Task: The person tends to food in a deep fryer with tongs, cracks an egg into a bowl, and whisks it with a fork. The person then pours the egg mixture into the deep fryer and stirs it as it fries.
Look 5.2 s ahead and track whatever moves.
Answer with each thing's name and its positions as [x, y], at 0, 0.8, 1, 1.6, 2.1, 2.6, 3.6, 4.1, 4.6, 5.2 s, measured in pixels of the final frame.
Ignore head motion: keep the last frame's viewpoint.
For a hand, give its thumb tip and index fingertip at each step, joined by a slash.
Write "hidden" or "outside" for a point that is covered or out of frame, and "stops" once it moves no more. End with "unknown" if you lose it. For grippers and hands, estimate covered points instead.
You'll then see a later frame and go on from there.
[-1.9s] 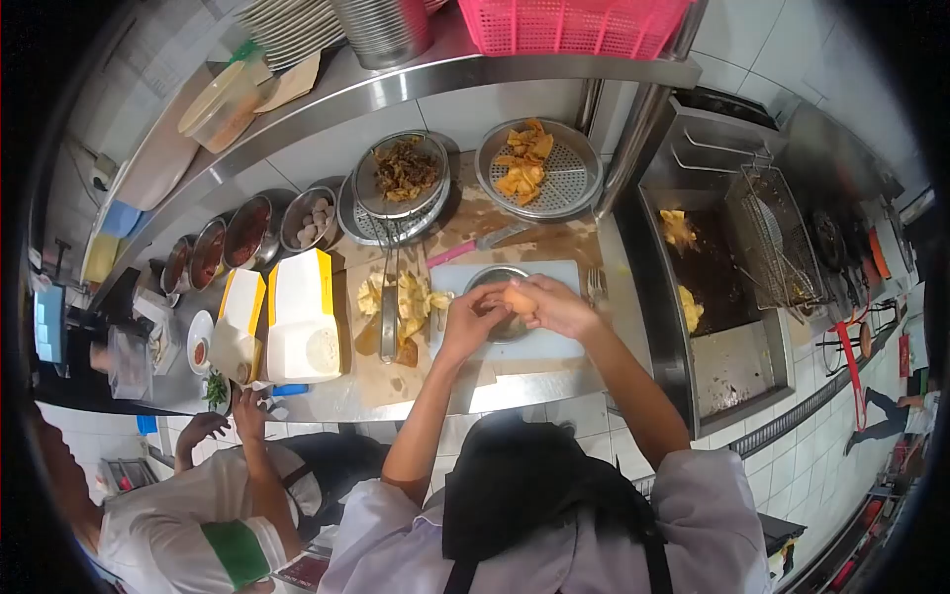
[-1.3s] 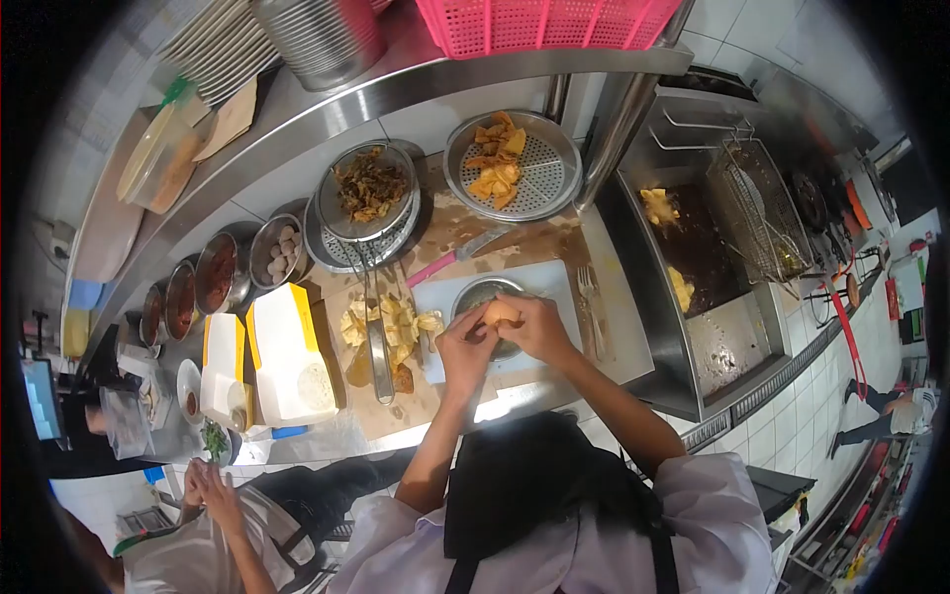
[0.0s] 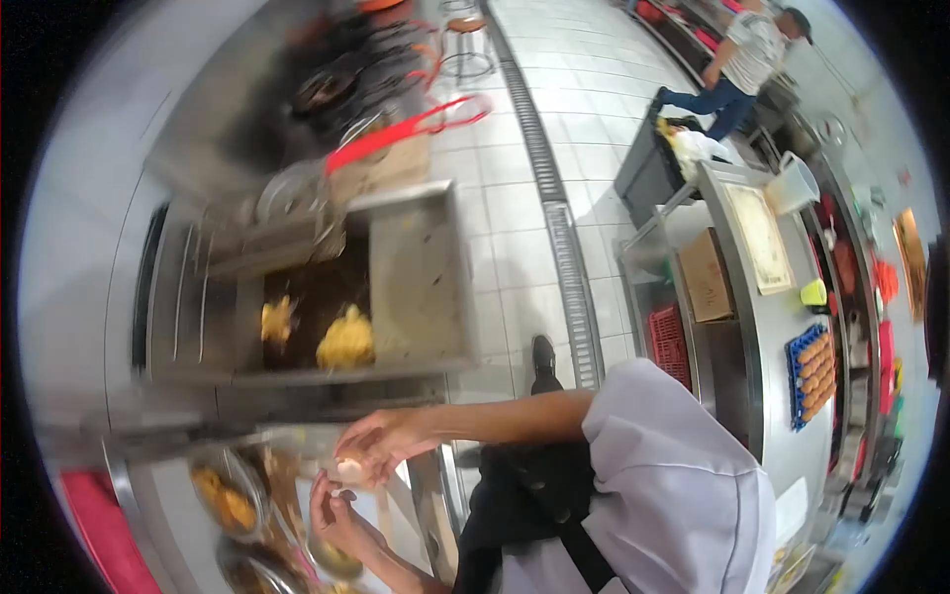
metal seasoning shaker: hidden hidden [397, 101] [397, 101] [394, 71] [80, 221] [288, 584] [278, 578] [311, 330] [393, 144]
left hand: [335, 496]/[324, 481] [471, 284]/[471, 279] [468, 353]/[469, 349] [541, 395]/[541, 398] [581, 367]/[580, 373] [567, 445]/[567, 443] [635, 444]/[630, 443] [638, 443]/[635, 440] [557, 447]/[557, 445] [547, 370]/[547, 377]
right hand: [366, 463]/[341, 457] [641, 309]/[645, 311] [600, 285]/[607, 288] [410, 100]/[401, 76] [390, 83]/[394, 63] [112, 218]/[50, 219] [298, 589]/outside [282, 584]/outside unknown

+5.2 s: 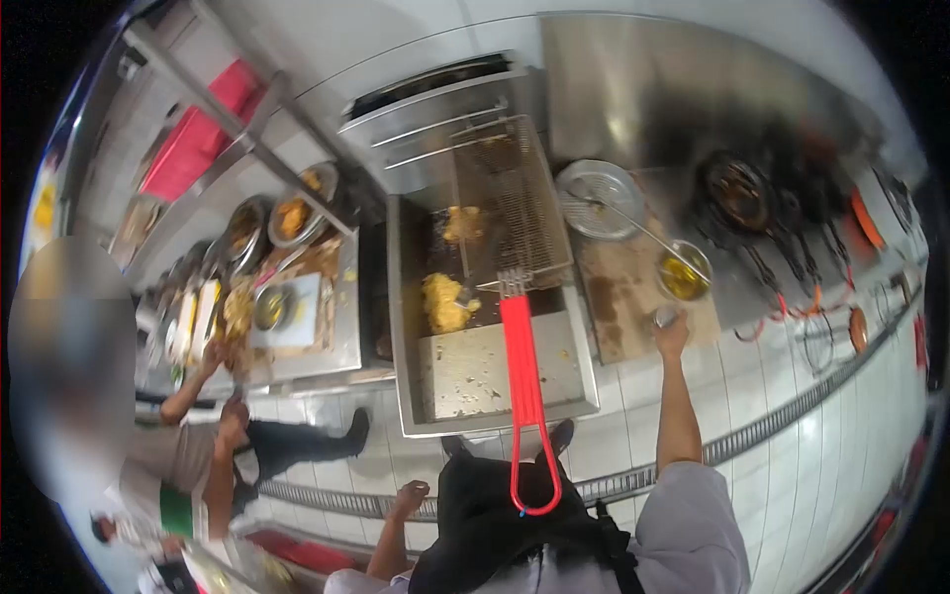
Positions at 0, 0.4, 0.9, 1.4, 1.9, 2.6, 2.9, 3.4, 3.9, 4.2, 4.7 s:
small steel mixing bowl: [273, 307] [273, 307] [273, 307] [271, 312] [303, 350] [371, 372] [355, 357] [314, 300] [321, 283] stops
metal whisking fork: [287, 298] [287, 298] [287, 298] [290, 306] [316, 351] [391, 368] [385, 355] [337, 301] [339, 269] [339, 280] [333, 287]
metal seasoning shaker: [663, 318] [644, 315] [644, 315] [644, 315] [644, 315] [644, 315] [644, 315] [644, 315] hidden hidden hidden
left hand: [428, 489]/[426, 487] [374, 479]/[375, 475] [250, 341]/[254, 339] [259, 334]/[255, 327] [279, 371]/[275, 353] [338, 395]/[334, 370] [325, 380]/[321, 357] [287, 316]/[288, 298] [292, 296]/[296, 279] stops
right hand: [651, 327]/[677, 309] [639, 374]/[665, 357] [370, 433]/[374, 419] [271, 299]/[288, 293] [287, 344]/[290, 345] [377, 363]/[381, 367] [361, 343]/[361, 346] [318, 282]/[323, 291] [314, 263]/[317, 273] stops

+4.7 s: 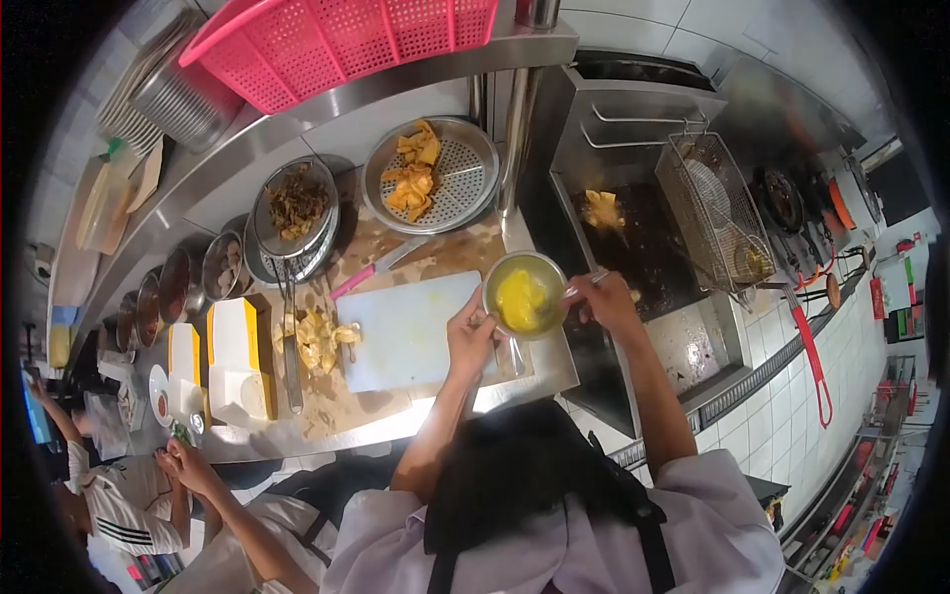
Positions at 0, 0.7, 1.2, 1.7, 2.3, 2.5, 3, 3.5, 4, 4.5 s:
small steel mixing bowl: [525, 294] [524, 300] [517, 298] [518, 292] [516, 294] [519, 294] [516, 293] [558, 313] [567, 312] [545, 306]
metal whisking fork: [566, 294] [565, 300] [555, 294] [555, 277] [549, 294] [552, 279] [547, 293] [594, 315] [599, 320] [575, 320]
left hand: [495, 312]/[483, 282] [495, 319]/[485, 288] [487, 317]/[477, 287] [485, 315]/[476, 284] [485, 313]/[477, 283] [485, 316]/[477, 286] [482, 315]/[475, 282] [524, 330]/[518, 302] [535, 327]/[531, 298] [515, 322]/[509, 293]
right hand: [587, 270]/[574, 277] [577, 280]/[565, 292] [566, 281]/[558, 292] [574, 270]/[562, 282] [565, 270]/[556, 282] [572, 276]/[562, 286] [574, 268]/[562, 277] [616, 297]/[602, 307] [625, 303]/[611, 312] [608, 293]/[595, 300]

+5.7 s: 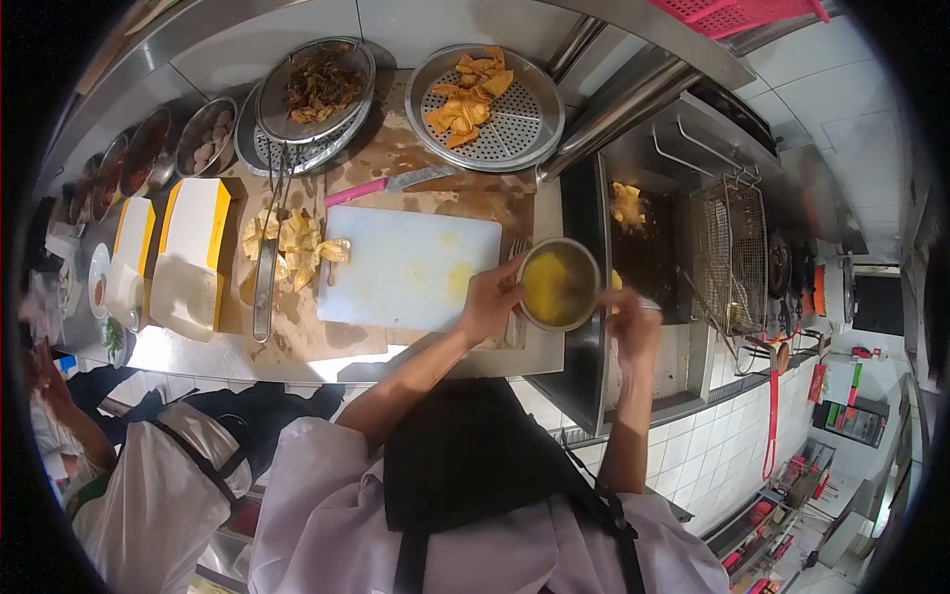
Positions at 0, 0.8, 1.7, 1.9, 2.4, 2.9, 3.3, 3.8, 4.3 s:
small steel mixing bowl: [558, 284] [559, 282] [560, 282] [561, 282] [562, 285] [552, 283] [551, 282] [550, 282] [538, 277]
metal whisking fork: [598, 298] [602, 288] [587, 301] [597, 280] [581, 297] [586, 281] [571, 297] [581, 279] [557, 301]
left hand: [522, 290]/[526, 256] [521, 290]/[524, 259] [525, 290]/[530, 256] [525, 288]/[528, 254] [527, 288]/[528, 256] [514, 289]/[516, 256] [514, 288]/[513, 256] [515, 288]/[513, 256] [501, 283]/[499, 251]
right hand: [631, 291]/[608, 298] [633, 289]/[614, 292] [636, 287]/[616, 289] [621, 287]/[603, 295] [623, 289]/[606, 295] [625, 289]/[605, 294] [622, 295]/[603, 299] [620, 297]/[600, 302] [601, 287]/[583, 291]

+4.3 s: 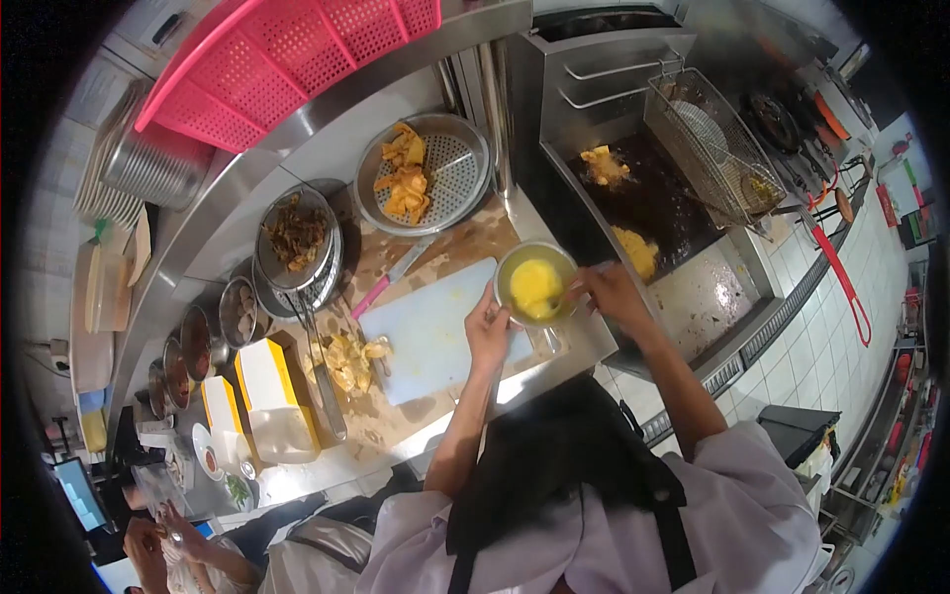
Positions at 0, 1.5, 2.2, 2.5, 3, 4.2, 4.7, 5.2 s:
small steel mixing bowl: [537, 284] [505, 288] [501, 295] [498, 296] [446, 331] [436, 328] stops
metal whisking fork: [572, 293] [523, 276] [511, 284] [520, 287] [456, 299] stops
long metal tongs: [730, 218] [730, 218] [730, 218] [730, 218] [730, 218] [614, 191] [697, 257] [740, 326]
golden fried wonton: [604, 166] [604, 166] [604, 166] [604, 166] [604, 166] [605, 162] [659, 209] [705, 301]
left hand: [508, 307]/[494, 282] [477, 311]/[461, 287] [474, 320]/[459, 296] [472, 323]/[458, 298] [428, 362]/[409, 344] [402, 419]/[392, 409] [418, 462]/[416, 457] [442, 447]/[443, 451]
right hand: [585, 261]/[575, 274] [531, 258]/[534, 276] [511, 270]/[523, 282] [513, 271]/[522, 289] [556, 267]/[596, 203] [627, 202]/[627, 207] [728, 275]/[725, 278] [769, 354]/[768, 350]

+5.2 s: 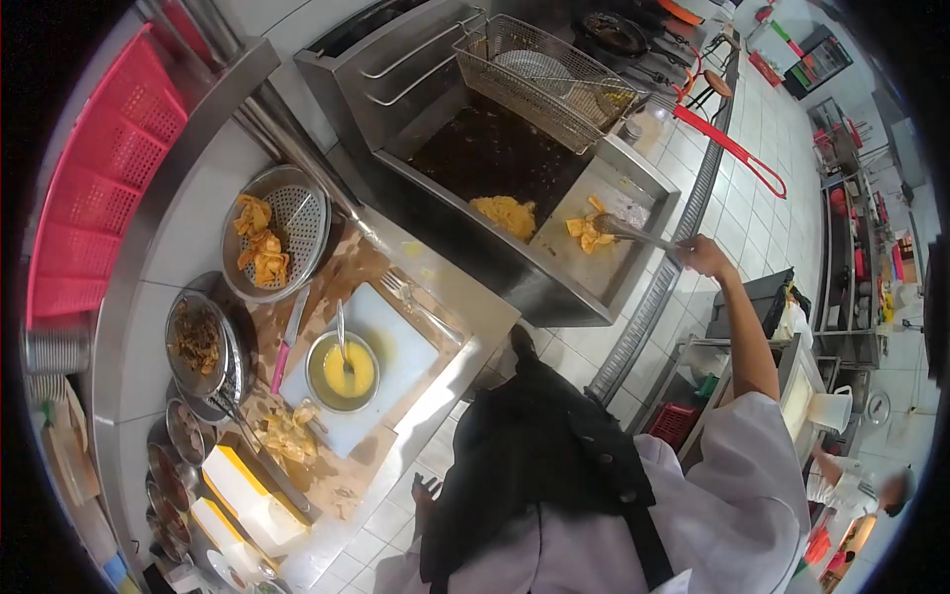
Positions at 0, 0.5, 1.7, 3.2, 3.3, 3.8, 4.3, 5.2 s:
long metal tongs: [641, 236] [672, 212] hidden [303, 214] [326, 201] [609, 117] [563, 155] [535, 202]
golden fried wonton: [591, 229] [608, 203] hidden [295, 243] stops
left hand: [418, 473]/[423, 475] [475, 444]/[473, 443] [514, 476]/[512, 475] [393, 488]/[401, 461] [394, 487]/[402, 460] [400, 440]/[424, 412] [493, 467]/[484, 461] [493, 445]/[485, 446]
right hand: [681, 250]/[679, 246] [715, 231]/[703, 210] unknown

